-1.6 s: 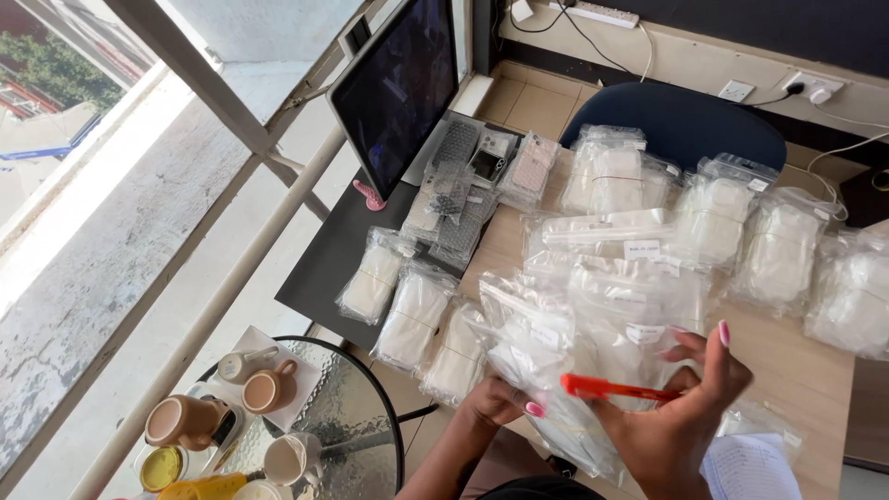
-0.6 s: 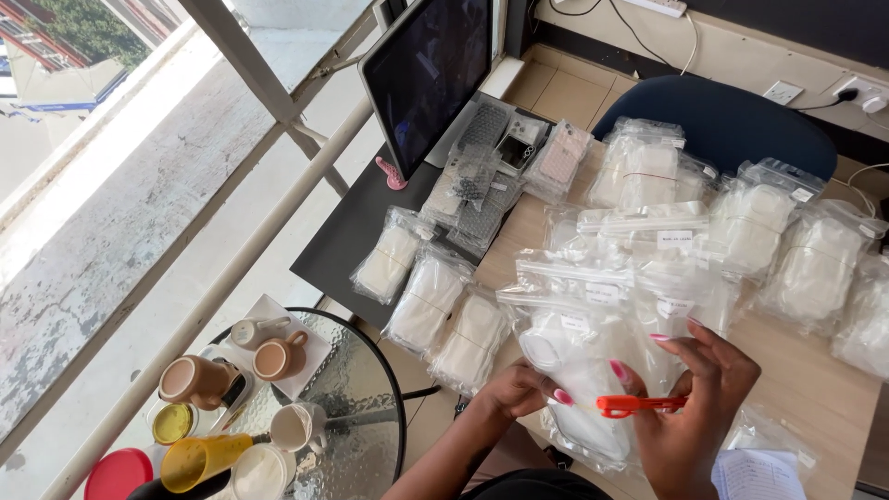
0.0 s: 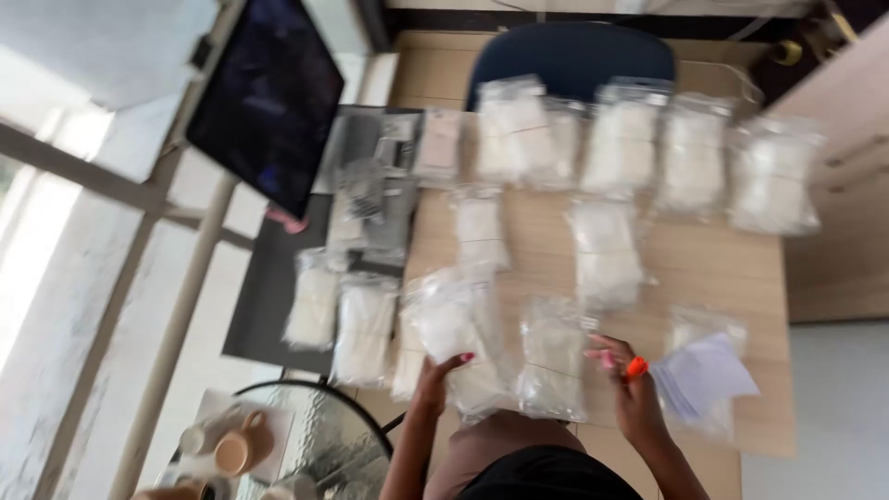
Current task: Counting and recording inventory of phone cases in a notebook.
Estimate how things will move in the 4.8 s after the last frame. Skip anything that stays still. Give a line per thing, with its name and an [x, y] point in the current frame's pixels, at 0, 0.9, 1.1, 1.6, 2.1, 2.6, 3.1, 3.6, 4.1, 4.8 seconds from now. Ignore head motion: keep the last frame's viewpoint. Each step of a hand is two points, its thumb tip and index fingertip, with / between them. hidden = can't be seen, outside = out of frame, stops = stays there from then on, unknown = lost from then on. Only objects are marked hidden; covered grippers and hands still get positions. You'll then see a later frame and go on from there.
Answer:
orange pen: [633, 367] [825, 373] [779, 350] [761, 351] [734, 352] [740, 379] [748, 370] [746, 369] [739, 356] [742, 377]
small lined notebook: [703, 375] [714, 368] [649, 357] [590, 389] [576, 423] [575, 425] [575, 425] [574, 425] stops
thick bundle of bagged clear phone cases: [463, 340] [487, 341] [476, 341] stops
left hand: [471, 358]/[462, 337] [481, 331]/[447, 306] [542, 315]/[558, 297] [578, 376]/[595, 330] [586, 406]/[607, 380] [586, 410]/[605, 385] [587, 409]/[605, 383] [589, 410]/[608, 382] [585, 408]/[603, 384] [582, 407]/[597, 382]
right hand: [610, 358]/[595, 343] [768, 373]/[783, 382] [719, 354]/[736, 362] [871, 318]/[873, 350] [622, 379]/[642, 372] [617, 394]/[634, 384] [623, 390]/[640, 380] [628, 384]/[648, 377] [627, 382]/[644, 373] [622, 393]/[635, 386]

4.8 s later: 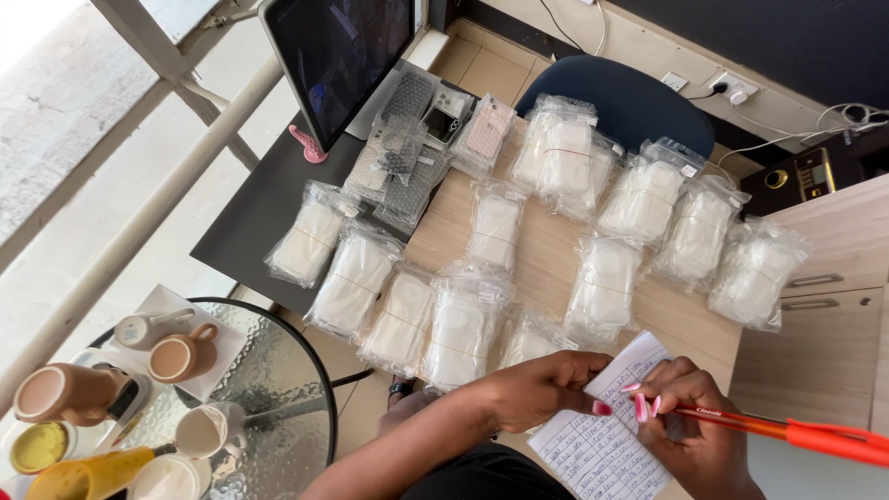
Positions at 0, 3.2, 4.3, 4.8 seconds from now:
orange pen: [771, 429] [704, 420] hidden [785, 467]
small lined notebook: [608, 424] [610, 400] [727, 497] [700, 421]
rubber-banded bundle of bagged clear phone cases: [354, 281] [354, 263] [559, 245] [554, 265]
left hand: [611, 414]/[628, 397] [385, 303]/[313, 277] [594, 268]/[557, 225] [716, 404]/[734, 380]
right hand: [641, 415]/[660, 411] [675, 391]/[687, 385] outside [763, 410]/[776, 402]

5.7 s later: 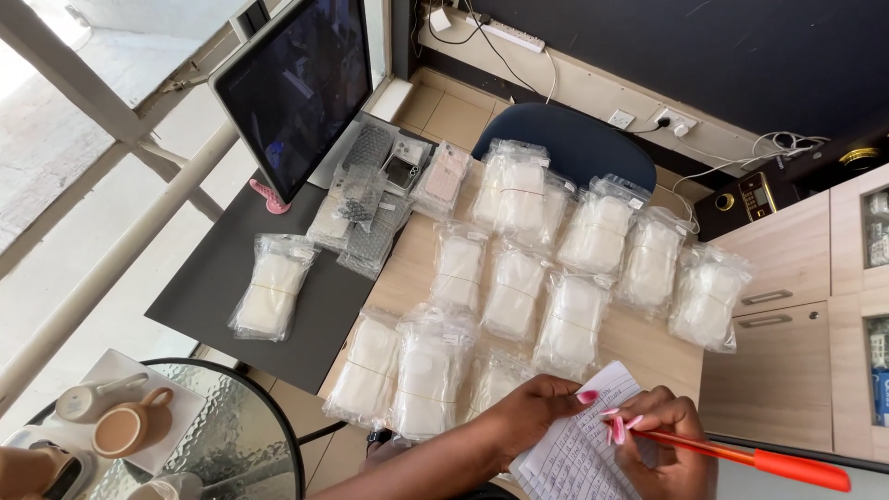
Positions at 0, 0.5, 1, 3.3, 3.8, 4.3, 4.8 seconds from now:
orange pen: [736, 456] [738, 471] [738, 471] hidden hidden hidden [651, 469]
small lined notebook: [583, 442] [587, 446] [585, 447] hidden hidden [573, 423] [565, 428]
slim bundle of bagged clear phone cases: [274, 287] [274, 287] [274, 287] [281, 273] [309, 282] [460, 252] [456, 264]
left hand: [597, 395]/[606, 415] [601, 400]/[611, 424] [602, 400]/[615, 421] [297, 308]/[238, 283] [325, 309]/[308, 291] [482, 287]/[427, 255] [564, 400]/[572, 406]

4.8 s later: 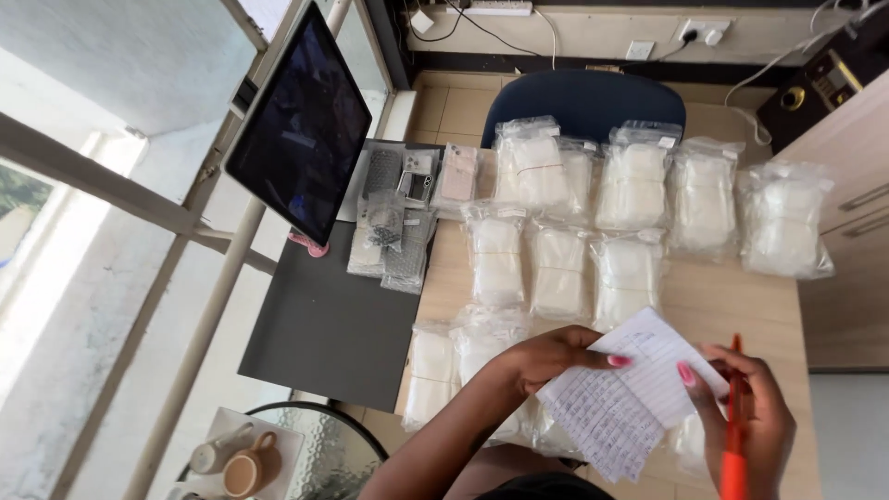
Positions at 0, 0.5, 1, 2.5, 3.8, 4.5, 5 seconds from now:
orange pen: [733, 417] [736, 334] [758, 339] [773, 340] [761, 437] [745, 452] [698, 434]
small lined notebook: [628, 393] [597, 389] [596, 383] [607, 382] [678, 374] [718, 399] [728, 410]
thick bundle of bagged clear phone cases: [489, 354] [489, 354] [489, 354] [489, 354] [489, 354] [494, 367] [466, 365]
left hand: [618, 364]/[632, 368] [619, 335]/[625, 357] [619, 332]/[627, 358] [625, 337]/[638, 361] [557, 343]/[544, 325] [515, 379]/[462, 362] [470, 380]/[457, 359]
right hand: [685, 373]/[706, 353] [655, 344]/[665, 340] [651, 352]/[674, 344] [664, 345]/[689, 340] [725, 376]/[739, 363] [743, 439]/[757, 427] [687, 386]/[680, 369]

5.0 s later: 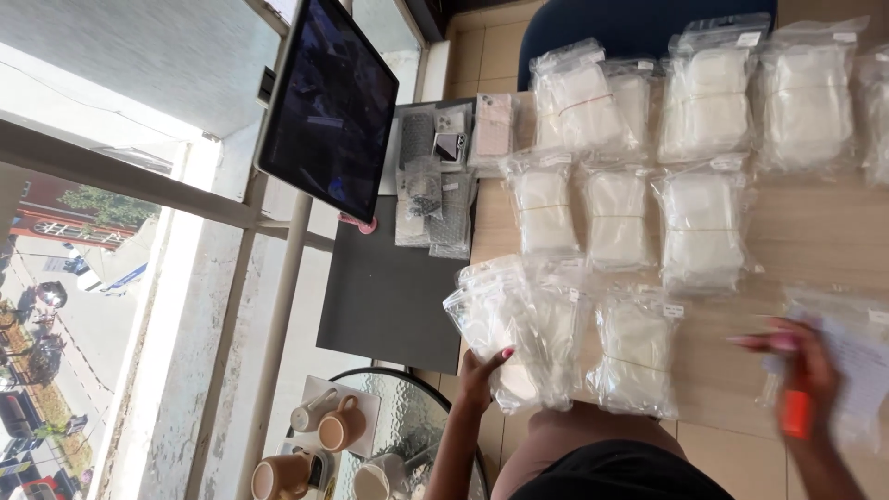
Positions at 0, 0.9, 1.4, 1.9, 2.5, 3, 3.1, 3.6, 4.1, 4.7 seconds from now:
orange pen: [796, 400] [740, 358] [719, 352] [642, 374] [640, 379] [633, 384] [636, 380] [669, 346] [562, 433] outside
thick bundle of bagged clear phone cases: [511, 333] [588, 328] [590, 331] [592, 332] [578, 331] [579, 331] [579, 330] [595, 329] [605, 308] [517, 330]
left hand: [514, 351]/[503, 328] [553, 369]/[555, 310] [552, 380]/[557, 323] [553, 374]/[559, 322] [550, 374]/[566, 333] [556, 371]/[569, 331] [558, 369]/[570, 330] [549, 373]/[556, 316] [550, 370]/[551, 319] [530, 341]/[518, 330]
right hand: [780, 345]/[772, 324] [677, 287]/[682, 323] [677, 305]/[704, 312] [634, 326]/[631, 342] [619, 343]/[584, 321] [577, 342]/[579, 311] [586, 338]/[588, 303] [640, 318]/[634, 285] [539, 397]/[514, 378] [875, 372]/outside

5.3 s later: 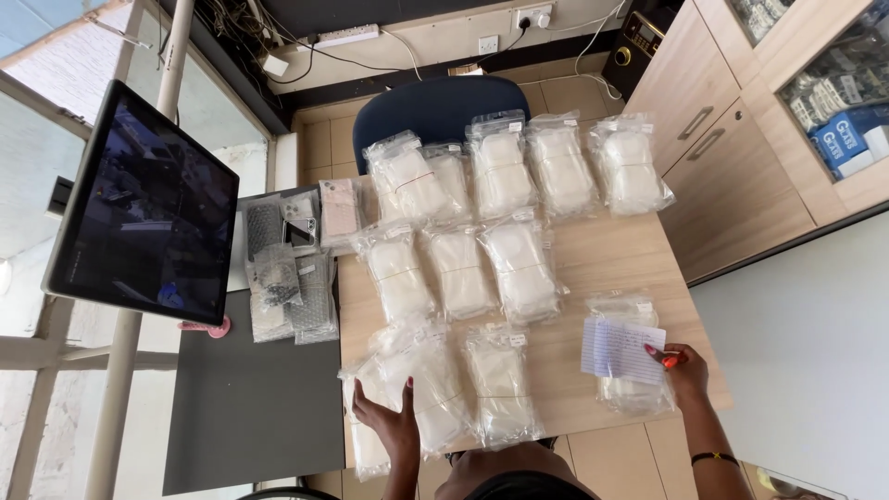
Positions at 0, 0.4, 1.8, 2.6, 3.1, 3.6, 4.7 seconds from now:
orange pen: [672, 360] [653, 338] [580, 341] [576, 358] [576, 357] [577, 351] [556, 336]
small lined notebook: [624, 350] [571, 353] [481, 429] [476, 433] [470, 440] [464, 447] [454, 465]
left hand: [410, 381]/[357, 380] [467, 327]/[462, 304] [489, 373]/[507, 377] [487, 383]/[504, 386] [483, 387]/[501, 391] [478, 396]/[497, 399] [470, 410]/[494, 385]
right hand: [645, 347]/[660, 350] [608, 320]/[612, 310] [517, 387]/[522, 377] [511, 396]/[516, 392] [512, 397]/[516, 387] [508, 398]/[518, 386] [492, 374]/[501, 362]

